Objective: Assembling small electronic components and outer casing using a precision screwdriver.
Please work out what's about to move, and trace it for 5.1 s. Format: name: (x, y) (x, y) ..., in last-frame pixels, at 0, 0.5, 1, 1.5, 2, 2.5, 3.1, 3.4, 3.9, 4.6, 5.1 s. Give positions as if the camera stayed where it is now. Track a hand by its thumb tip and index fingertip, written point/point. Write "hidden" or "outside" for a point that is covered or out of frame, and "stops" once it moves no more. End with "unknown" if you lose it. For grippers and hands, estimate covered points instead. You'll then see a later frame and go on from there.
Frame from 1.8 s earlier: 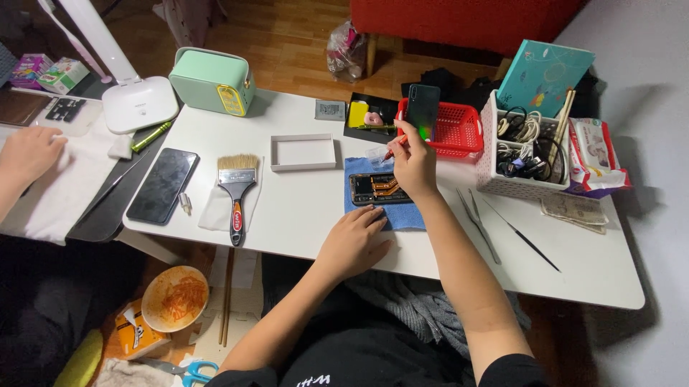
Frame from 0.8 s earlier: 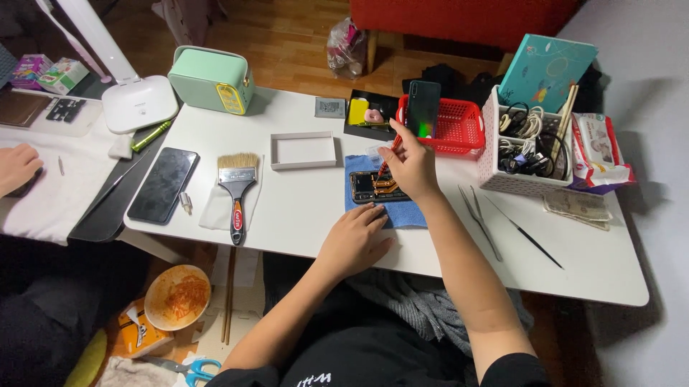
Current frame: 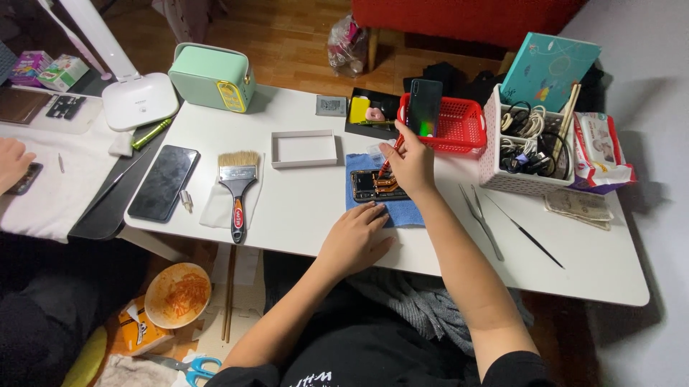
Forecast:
red precision screwdriver: (392, 154) (391, 155) (390, 156) (380, 161) stops
right hand: (384, 144)/(397, 122) (383, 144)/(396, 123) (383, 144)/(395, 122) (365, 160)/(369, 137) (371, 154)/(370, 137) (368, 157)/(364, 141) (372, 158)/(365, 136) (373, 160)/(366, 129) (370, 162)/(365, 132) stops

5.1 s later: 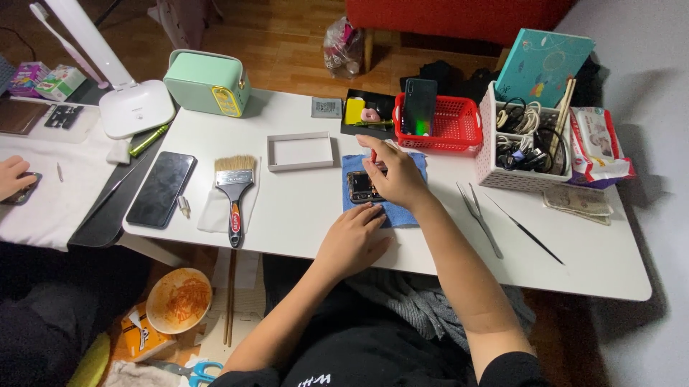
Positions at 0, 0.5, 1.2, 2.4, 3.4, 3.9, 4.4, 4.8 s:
red precision screwdriver: (374, 162) (377, 163) (374, 164) (389, 153) (393, 147) (393, 151) (379, 165) (378, 170)
right hand: (366, 161)/(359, 137) (363, 162)/(358, 133) (367, 167)/(355, 139) (372, 153)/(385, 129) (383, 141)/(396, 141) (390, 140)/(400, 141) (381, 152)/(392, 148) (382, 153)/(394, 150)

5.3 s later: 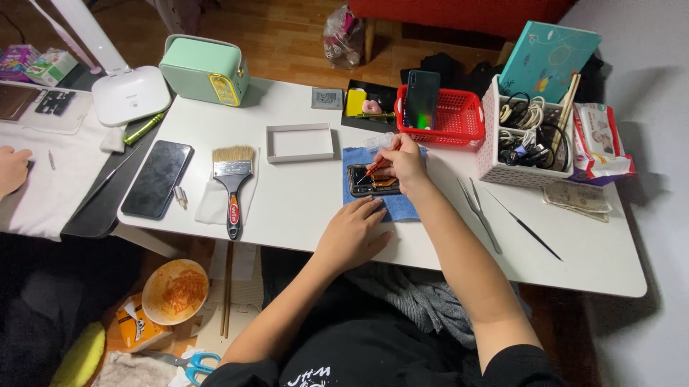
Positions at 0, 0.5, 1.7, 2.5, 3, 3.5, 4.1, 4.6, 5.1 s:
left hand: (387, 236)/(385, 214) (386, 236)/(384, 212) (387, 236)/(385, 213) (387, 236)/(385, 213) (387, 236)/(385, 212) (387, 237)/(384, 212) (386, 236)/(384, 212) (365, 216)/(358, 198) (368, 216)/(357, 196)

